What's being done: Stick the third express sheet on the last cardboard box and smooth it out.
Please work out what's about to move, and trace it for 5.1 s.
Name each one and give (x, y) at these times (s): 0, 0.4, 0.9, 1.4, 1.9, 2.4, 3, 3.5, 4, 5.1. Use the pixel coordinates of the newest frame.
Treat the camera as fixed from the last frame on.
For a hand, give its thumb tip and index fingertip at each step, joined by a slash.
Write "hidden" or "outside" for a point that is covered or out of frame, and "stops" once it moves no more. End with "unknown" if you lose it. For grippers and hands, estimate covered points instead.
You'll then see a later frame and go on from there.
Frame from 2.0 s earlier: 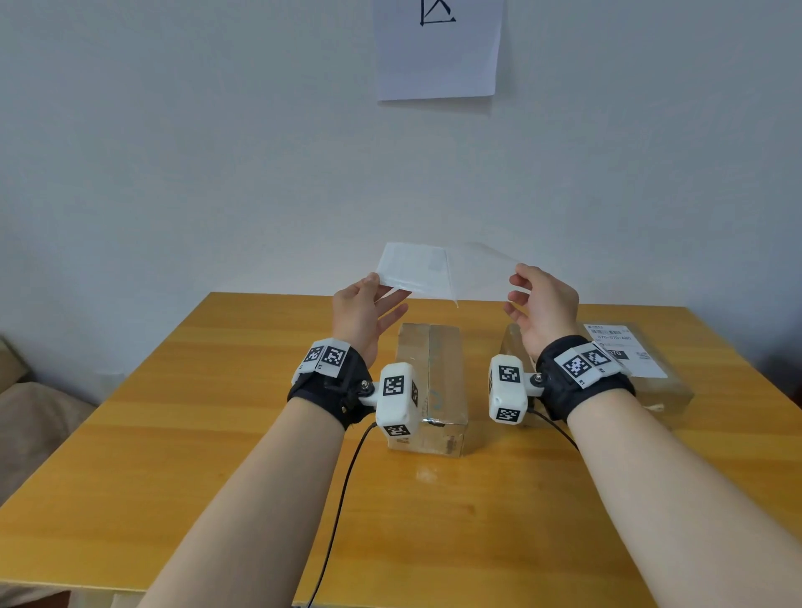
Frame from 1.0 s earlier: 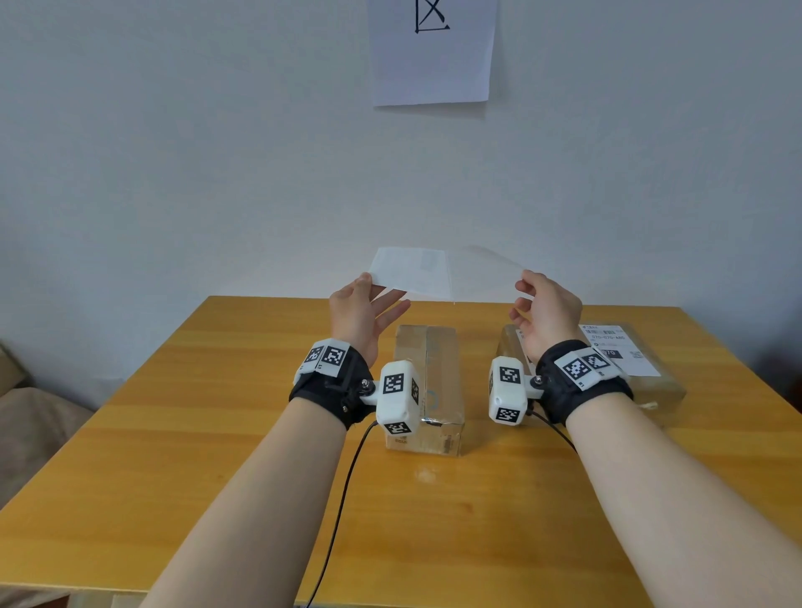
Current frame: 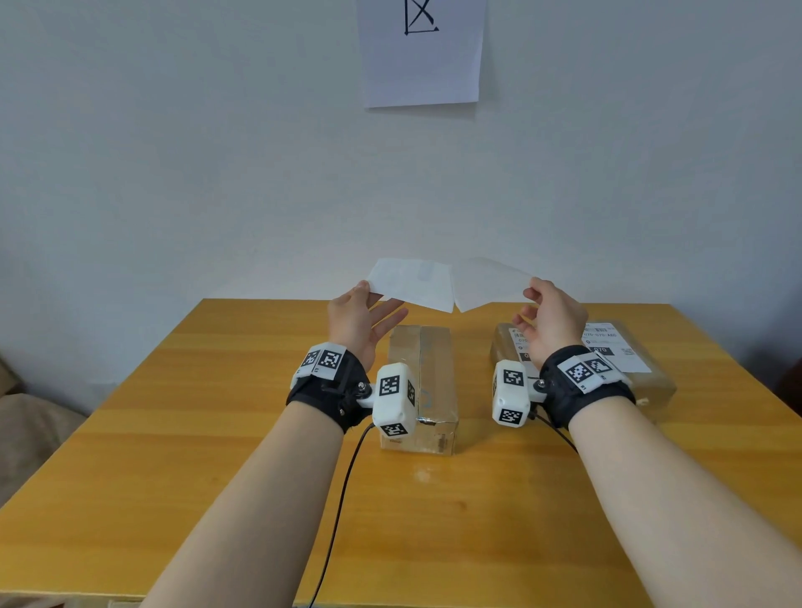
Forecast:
white printed shipping label: (412, 283) (426, 293) (440, 295) (406, 294) (406, 298) (406, 299) (429, 310) (432, 327) (429, 322) (422, 354)
translucent label backing paper: (489, 283) (499, 295) (512, 293) (560, 294) (559, 276) (546, 321) stops
left hand: (363, 286)/(383, 287) (378, 294)/(396, 293) (396, 294)/(411, 296) (386, 298)/(397, 302) (387, 300)/(394, 306) (390, 301)/(398, 306) (420, 303)/(428, 312) (414, 303)/(428, 320) (406, 329)/(407, 340) (398, 384)/(375, 398)
right hand: (530, 285)/(527, 287) (540, 299)/(537, 302) (552, 293)/(548, 297) (567, 302)/(566, 306) (561, 286)/(561, 284) (551, 297)/(547, 298) (436, 301)/(438, 298) (423, 308)/(425, 306) (444, 296)/(447, 294) (438, 331)/(443, 330)

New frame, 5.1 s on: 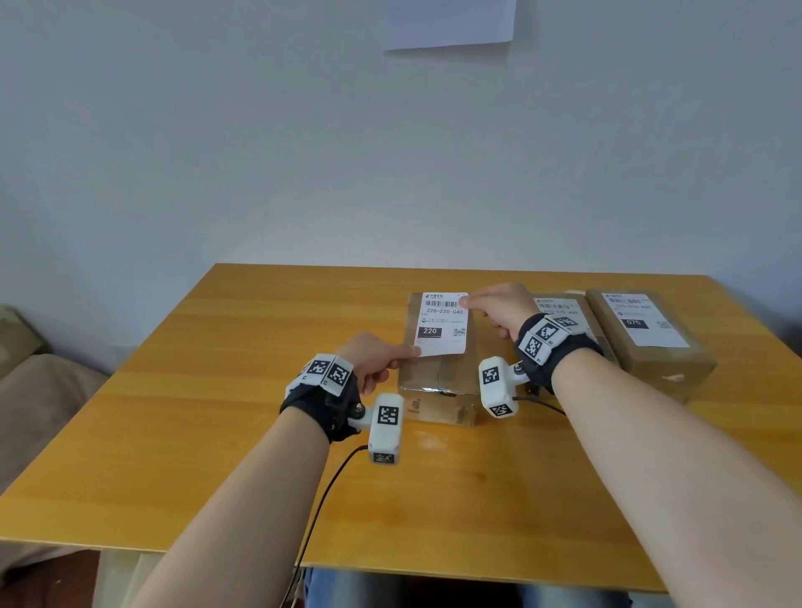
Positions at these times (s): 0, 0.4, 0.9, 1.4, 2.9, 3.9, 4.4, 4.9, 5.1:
white printed shipping label: (442, 323) (439, 330) (440, 334) (440, 333) (439, 334) (444, 306) (459, 309) (454, 326) (451, 314)
taped brown cardboard box: (440, 356) (440, 356) (440, 356) (440, 356) (440, 356) (430, 311) (451, 314) stops
left hand: (417, 353)/(393, 367) (419, 355)/(395, 371) (420, 356)/(392, 368) (421, 357)/(395, 367) (420, 358)/(392, 371) (420, 305)/(400, 309) (445, 304)/(437, 311) (440, 307)/(433, 309) (436, 308)/(425, 305)
right hand: (459, 300)/(465, 299) (458, 305)/(462, 306) (456, 308)/(462, 309) (456, 310)/(462, 312) (457, 317)/(474, 319) (501, 246)/(492, 263) (486, 230)/(483, 272) (451, 248)/(458, 303) (452, 259)/(461, 314)

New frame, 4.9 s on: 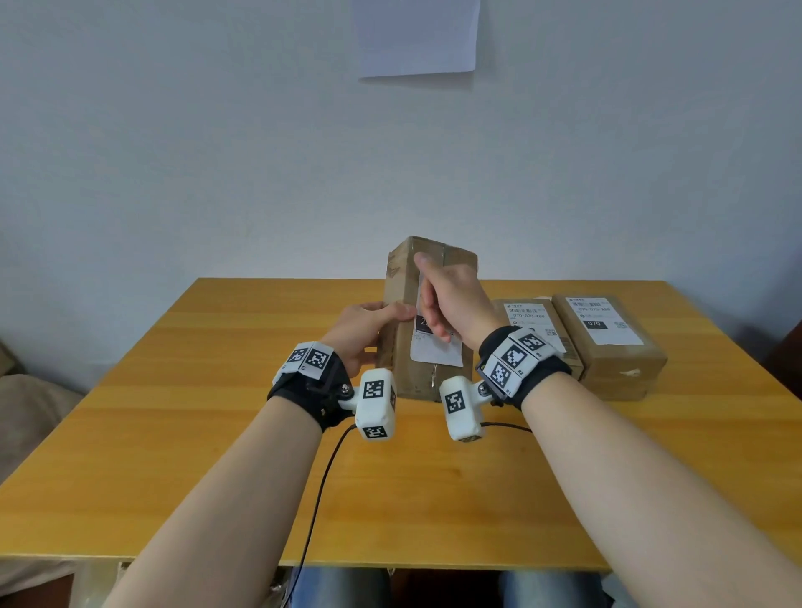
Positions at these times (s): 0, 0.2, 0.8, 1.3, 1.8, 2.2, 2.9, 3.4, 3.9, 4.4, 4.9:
white printed shipping label: (426, 328) (424, 318) (432, 315) (435, 330) (432, 309) (432, 306) (435, 325) (424, 292) (431, 296) (438, 315) (418, 276)
taped brown cardboard box: (424, 320) (421, 318) (423, 317) (427, 316) (426, 311) (417, 309) (422, 308) (419, 299) (421, 300) (421, 291) (417, 289)
left hand: (413, 312)/(408, 314) (409, 312)/(400, 311) (420, 310)/(401, 312) (426, 312)/(409, 308) (418, 310)/(403, 306) (411, 307)/(395, 304) (418, 304)/(410, 306) (406, 299)/(397, 301) (413, 299)/(401, 299) (420, 290)/(413, 295) (412, 287)/(403, 292)
right hand: (421, 256)/(428, 306) (422, 266)/(431, 317) (439, 254)/(451, 287) (431, 271)/(445, 303) (441, 288)/(453, 319) (450, 278)/(459, 306) (431, 269)/(438, 297) (435, 279)/(448, 311) (446, 249)/(453, 277) (436, 252)/(440, 279) (428, 271)/(435, 295)

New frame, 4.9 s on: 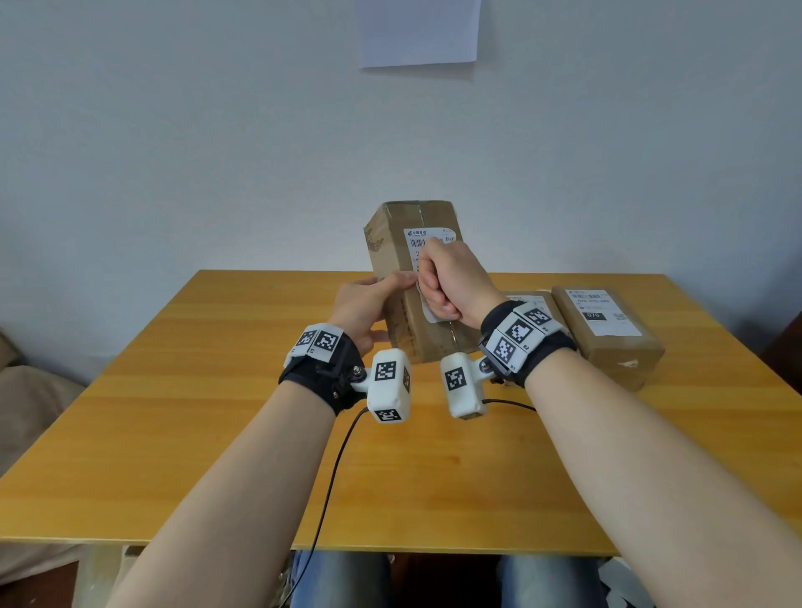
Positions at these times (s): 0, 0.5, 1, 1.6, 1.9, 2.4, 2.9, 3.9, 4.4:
white printed shipping label: (419, 266) (422, 267) (429, 278) (419, 261) (410, 248) (409, 254) (418, 283) (417, 263) (426, 266)
taped brown cardboard box: (417, 280) (411, 273) (419, 283) (410, 264) (397, 248) (404, 253) (419, 279) (410, 263) (422, 261)
left hand: (413, 277)/(404, 283) (404, 276)/(391, 278) (418, 276)/(392, 276) (399, 268)/(386, 262) (385, 259)/(362, 248) (393, 267)/(371, 247) (409, 289)/(396, 274) (399, 278)/(383, 266) (407, 276)/(394, 258)
right hand: (429, 261)/(436, 284) (434, 281)/(446, 305) (442, 232)/(447, 262) (433, 255)/(438, 286) (439, 259)/(446, 286) (440, 207)/(437, 228) (432, 248)/(443, 269) (400, 272)/(429, 287) (431, 248)/(448, 268)

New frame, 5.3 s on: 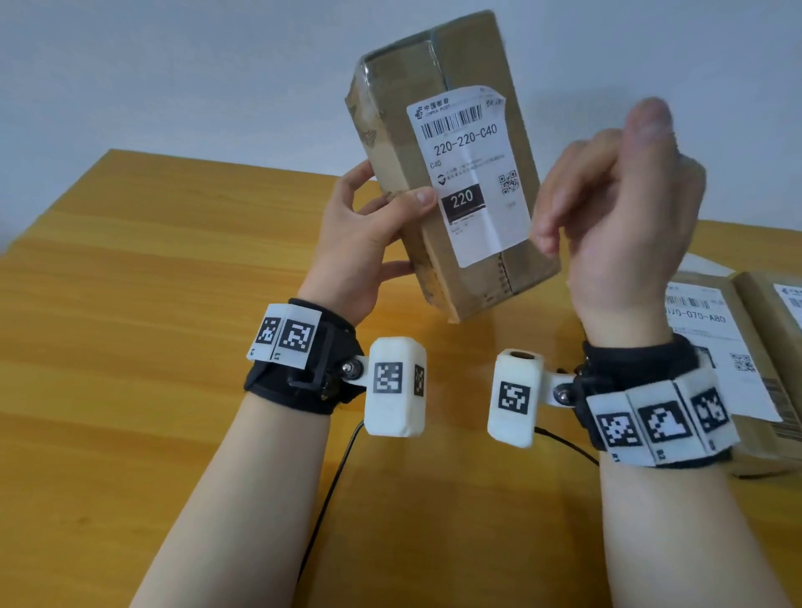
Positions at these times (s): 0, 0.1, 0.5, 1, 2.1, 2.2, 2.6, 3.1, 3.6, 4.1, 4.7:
white printed shipping label: (470, 177) (474, 178) (526, 201) (555, 213) (424, 212) (415, 215) (405, 218) (399, 226) (408, 227) (450, 205) (481, 210)
taped brown cardboard box: (451, 167) (452, 166) (497, 171) (530, 167) (439, 196) (433, 200) (430, 203) (427, 212) (433, 213) (462, 186) (481, 196)
left hand: (431, 201)/(385, 168) (434, 203)/(388, 167) (493, 240)/(429, 178) (520, 259)/(450, 170) (403, 143)/(416, 184) (392, 141)/(400, 194) (391, 148)/(379, 191) (363, 152)/(363, 208) (347, 154)/(364, 211) (397, 153)/(394, 184) (460, 185)/(428, 165)
right hand: (633, 113)/(548, 204) (629, 119)/(548, 170) (579, 126)/(564, 151) (653, 134)/(618, 171) (449, 203)/(506, 159) (434, 217)/(493, 164) (420, 240)/(489, 185) (416, 248)/(486, 183) (426, 251)/(486, 184) (475, 221)/(500, 160) (503, 196)/(497, 256)

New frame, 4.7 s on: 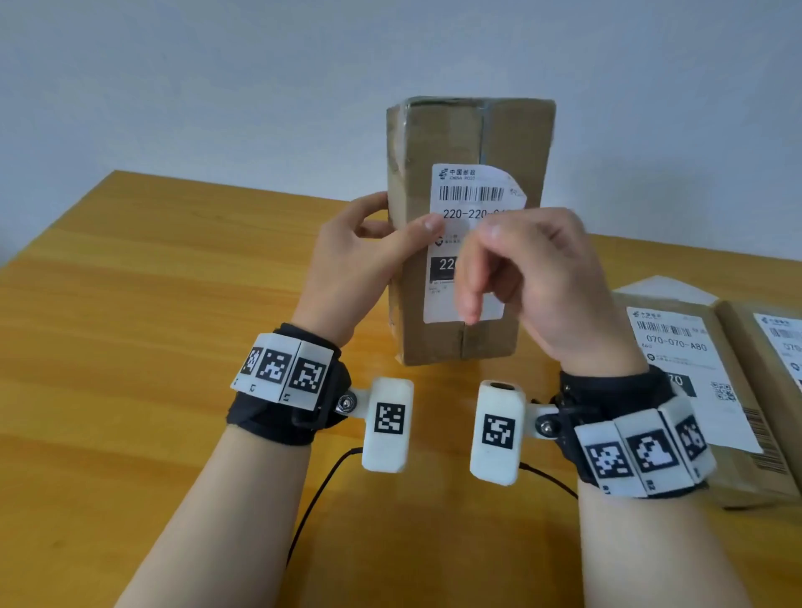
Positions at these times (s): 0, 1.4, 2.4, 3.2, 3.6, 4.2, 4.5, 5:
white printed shipping label: (464, 238) (493, 254) (489, 238) (508, 275) (494, 262) (481, 213) (463, 189) (369, 250)
taped brown cardboard box: (464, 226) (490, 237) (483, 222) (505, 241) (491, 228) (477, 195) (466, 181) (440, 239)
left hand: (441, 215)/(414, 195) (453, 232)/(430, 204) (461, 235)/(440, 198) (476, 269)/(463, 217) (465, 248)/(432, 194) (426, 186)/(429, 187) (401, 132)/(423, 149) outside/(253, 29)
right hand: (481, 227)/(474, 285) (635, 183)/(643, 241) (533, 206)/(551, 260) (643, 196)/(660, 244) (649, 184)/(649, 235) (521, 182)/(523, 176) (509, 165)/(535, 140) (384, 294)/(558, 188)

